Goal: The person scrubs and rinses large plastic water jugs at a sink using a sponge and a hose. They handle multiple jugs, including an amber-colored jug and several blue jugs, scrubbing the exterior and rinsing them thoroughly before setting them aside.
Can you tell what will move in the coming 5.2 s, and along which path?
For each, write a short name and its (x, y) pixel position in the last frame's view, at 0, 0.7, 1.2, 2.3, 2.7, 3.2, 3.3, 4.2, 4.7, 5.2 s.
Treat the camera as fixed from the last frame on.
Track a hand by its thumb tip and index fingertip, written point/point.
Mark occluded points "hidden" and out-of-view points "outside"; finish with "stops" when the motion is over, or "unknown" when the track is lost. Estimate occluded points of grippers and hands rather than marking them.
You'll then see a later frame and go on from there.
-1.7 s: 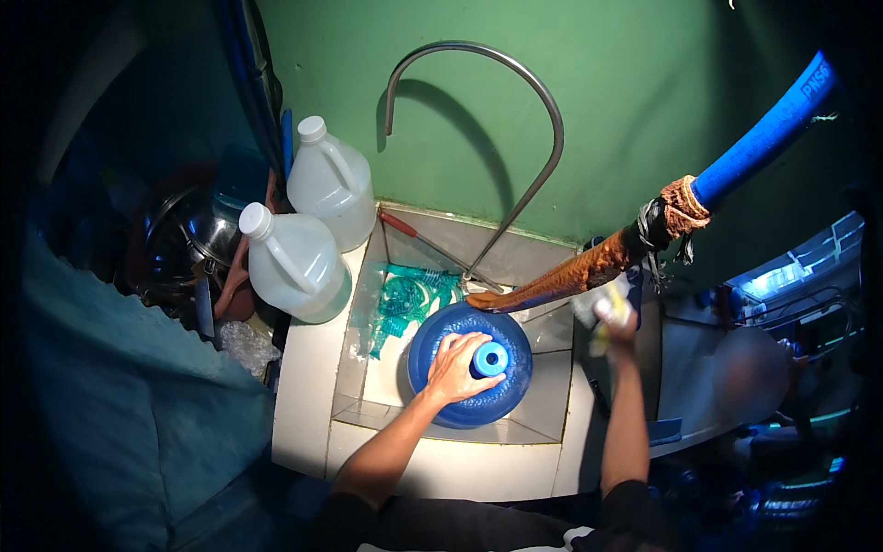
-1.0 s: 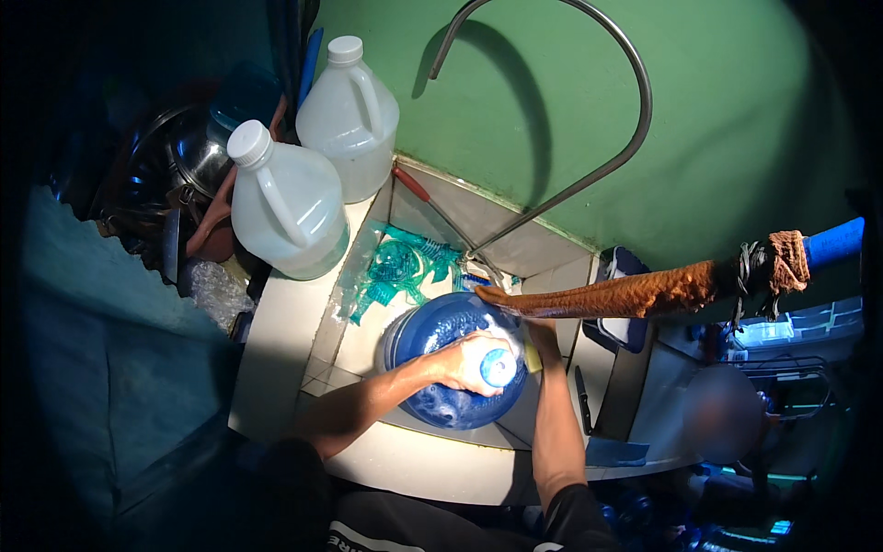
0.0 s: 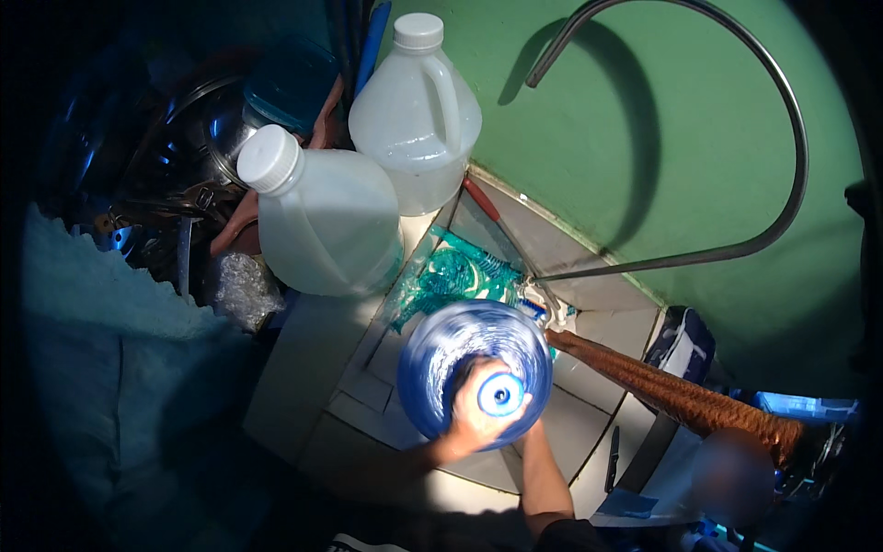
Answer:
large blue plastic water jug: (473, 373) (500, 379) (504, 422) (497, 381) (495, 381) (498, 358) (498, 357) (505, 372) (503, 354) (507, 369)
yellow sponge: (547, 411) (538, 415) (586, 401) (497, 412) (701, 336) (676, 365) stops
small blue jug cap: (501, 396) (533, 380) (293, 471) (513, 368) (497, 355) (507, 354) (508, 354) (524, 353) hidden hidden
blue hose with orange cloth sleeve: (807, 446) (807, 446) (807, 446) (807, 446) (807, 446) (787, 400) (798, 417) (815, 417) hidden (818, 433)
left hand: (531, 405)/(525, 366) (543, 401)/(539, 369) (375, 502)/(393, 415) (522, 376)/(509, 340) (516, 374)/(494, 341) (515, 360)/(500, 311) (510, 355)/(501, 306) (467, 343)/(461, 311) (446, 314)/(450, 300) (501, 329)/(501, 296)
right hand: (519, 353)/(508, 352) (555, 396)/(560, 386) (595, 387)/(581, 377) (453, 413)/(446, 394) (676, 354)/(699, 332) (488, 326)/(496, 314) (478, 339)/(490, 327) (518, 288)/(521, 275) (491, 407)/(487, 386) (520, 346)/(531, 329)

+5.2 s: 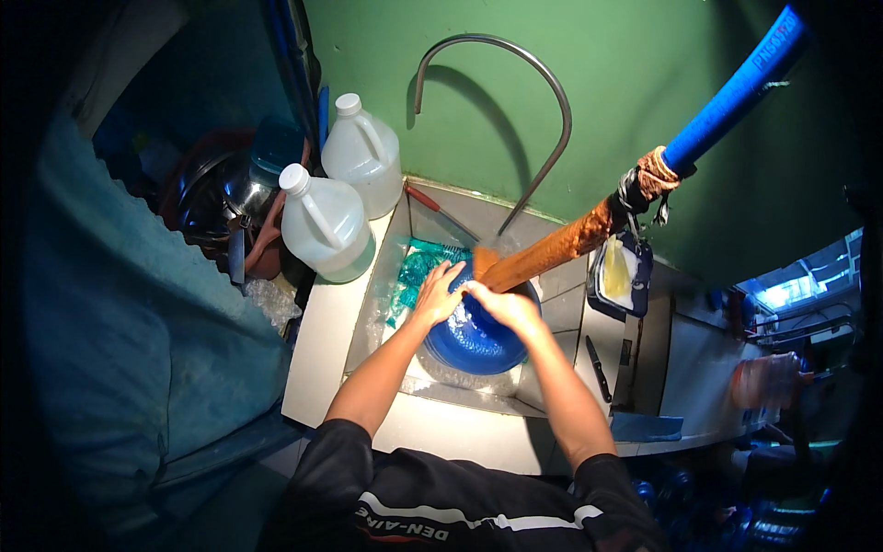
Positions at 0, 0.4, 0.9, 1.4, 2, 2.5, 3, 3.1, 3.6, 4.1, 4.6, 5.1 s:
large blue plastic water jug: (480, 319) (480, 317) (479, 316) (476, 314) (482, 318) (481, 324) (479, 321) (481, 322) (480, 326) (486, 327) stops
small blue jug cap: hidden hidden hidden (486, 294) hidden hidden hidden (536, 373) hidden hidden hidden hidden
blue hose with orange cloth sleeve: (635, 192) (639, 197) (638, 196) (641, 201) (638, 190) (626, 179) (646, 200) (644, 196) (672, 221) (645, 210) (617, 187) (614, 191)
left hand: (464, 288)/(458, 265) (444, 315)/(437, 290) (445, 302)/(441, 283) (429, 310)/(419, 293) (489, 332)/(469, 275) (497, 331)/(487, 282) (502, 322)/(490, 288) (517, 321)/(504, 290) (500, 317)/(488, 287) (515, 307)/(502, 252) (511, 290)/(504, 276) (509, 285)/(500, 276)
right hand: (476, 287)/(484, 277) (474, 287)/(491, 275) (478, 282)/(495, 269) (465, 322)/(477, 314) (470, 298)/(471, 278) (463, 303)/(466, 303) (501, 337)/(511, 322) (533, 318)/(540, 311) (504, 293)/(507, 277) (468, 314)/(489, 293) (449, 301)/(452, 283) (472, 300)/(482, 267)

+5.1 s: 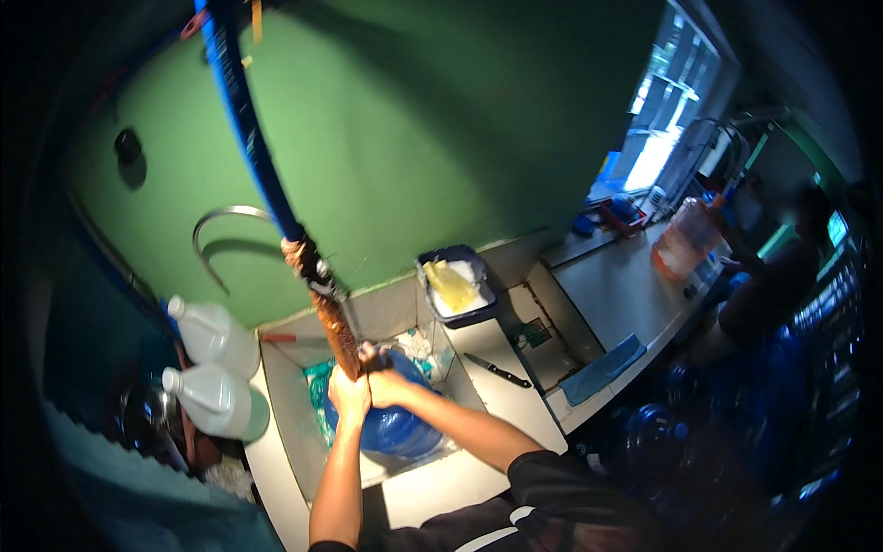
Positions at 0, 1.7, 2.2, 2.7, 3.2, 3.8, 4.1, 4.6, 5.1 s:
blue hose with orange cloth sleeve: (312, 269) (327, 264) (326, 267) (326, 300) (323, 292) (318, 277) (313, 271) (313, 264) (317, 276)
left hand: (365, 363)/(357, 360) (368, 364)/(356, 347) (364, 366)/(353, 348) (363, 360)/(358, 354) (361, 361)/(354, 355) (364, 372)/(356, 360) (367, 377)/(359, 364) (391, 381)/(377, 356) (388, 384)/(379, 363)

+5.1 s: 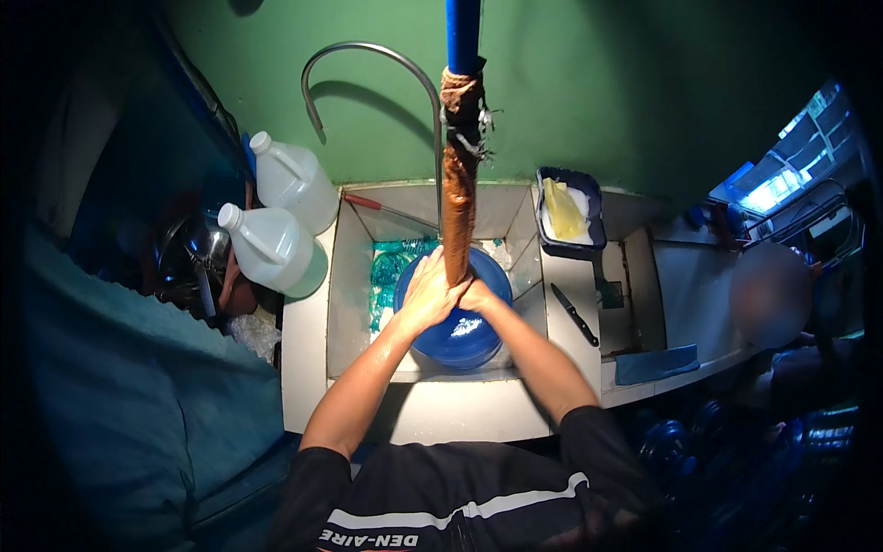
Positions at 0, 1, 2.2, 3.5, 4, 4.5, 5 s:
large blue plastic water jug: (455, 309) (454, 307) (519, 275) (348, 243) (334, 242) (352, 246) (432, 303)
left hand: (466, 285)/(464, 260) (449, 253)/(446, 248) (404, 292)/(418, 281) (277, 413)/(266, 223) (264, 436)/(239, 221) (332, 443)/(331, 251) (328, 303)/(312, 274)
right hand: (430, 288)/(430, 269) (433, 271)/(441, 254) (703, 269)/(682, 249) (454, 300)/(427, 292) (445, 295)/(417, 290) (432, 293)/(402, 291) (567, 304)/(551, 300)

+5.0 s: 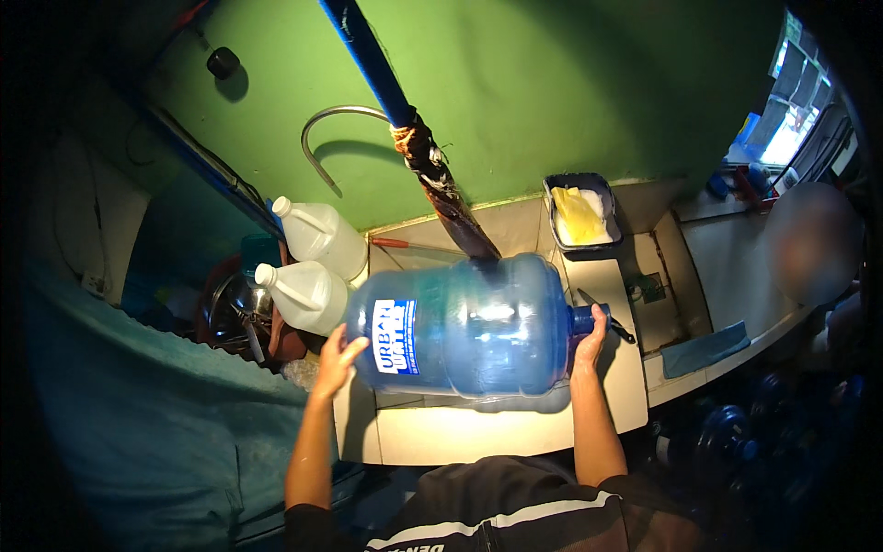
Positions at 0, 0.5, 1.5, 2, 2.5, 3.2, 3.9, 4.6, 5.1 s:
large blue plastic water jug: (462, 327) (494, 316) (489, 315) stops
blue hose with orange cloth sleeve: (425, 161) (428, 169) (428, 163) (429, 169) (438, 163) (422, 174) (444, 159) (452, 159) (444, 163)
left hand: (365, 339)/(349, 316) (442, 227)/(449, 219) (474, 262)/(475, 247) (481, 275)/(468, 254) (472, 273)/(469, 266) (473, 273)/(469, 270) (485, 284)/(474, 271) (485, 286)/(475, 271) (477, 298)/(466, 280)
right hand: (595, 306)/(580, 305) (470, 290)/(486, 273) (461, 278)/(482, 263) (465, 278)/(479, 266) (461, 288)/(463, 275) (461, 292)/(465, 276) (462, 300)/(469, 291) stops

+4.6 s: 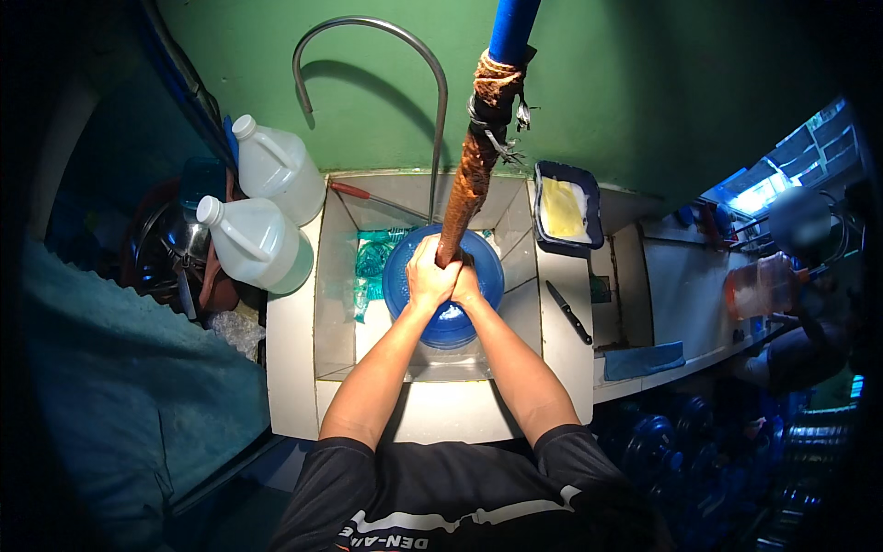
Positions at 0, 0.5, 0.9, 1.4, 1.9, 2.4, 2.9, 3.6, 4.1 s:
large blue plastic water jug: (443, 284) (449, 289) (446, 299) (492, 260) (405, 283) (350, 293) (409, 278) (410, 273) (379, 286)
small blue jug cap: hidden hidden hidden (471, 307) (471, 307) (471, 307) (468, 311) (423, 295) (429, 272)
blue hose with orange cloth sleeve: (488, 119) (486, 121) (518, 112) (495, 115) stops
left hand: (455, 260)/(447, 242) (447, 272)/(437, 250) (378, 190)/(354, 169) (387, 289)/(379, 269) (353, 372)/(292, 283) (371, 371)/(344, 286) (377, 365)/(362, 278) (400, 365)/(373, 289) (382, 379)/(360, 304)
right hand: (426, 268)/(435, 254) (427, 274)/(439, 256) (451, 259)/(464, 250) (696, 248)/(679, 229) (546, 269)/(543, 261) (410, 310)/(411, 309) (459, 308)/(489, 311) (421, 294)/(429, 280) (425, 264)/(423, 254)

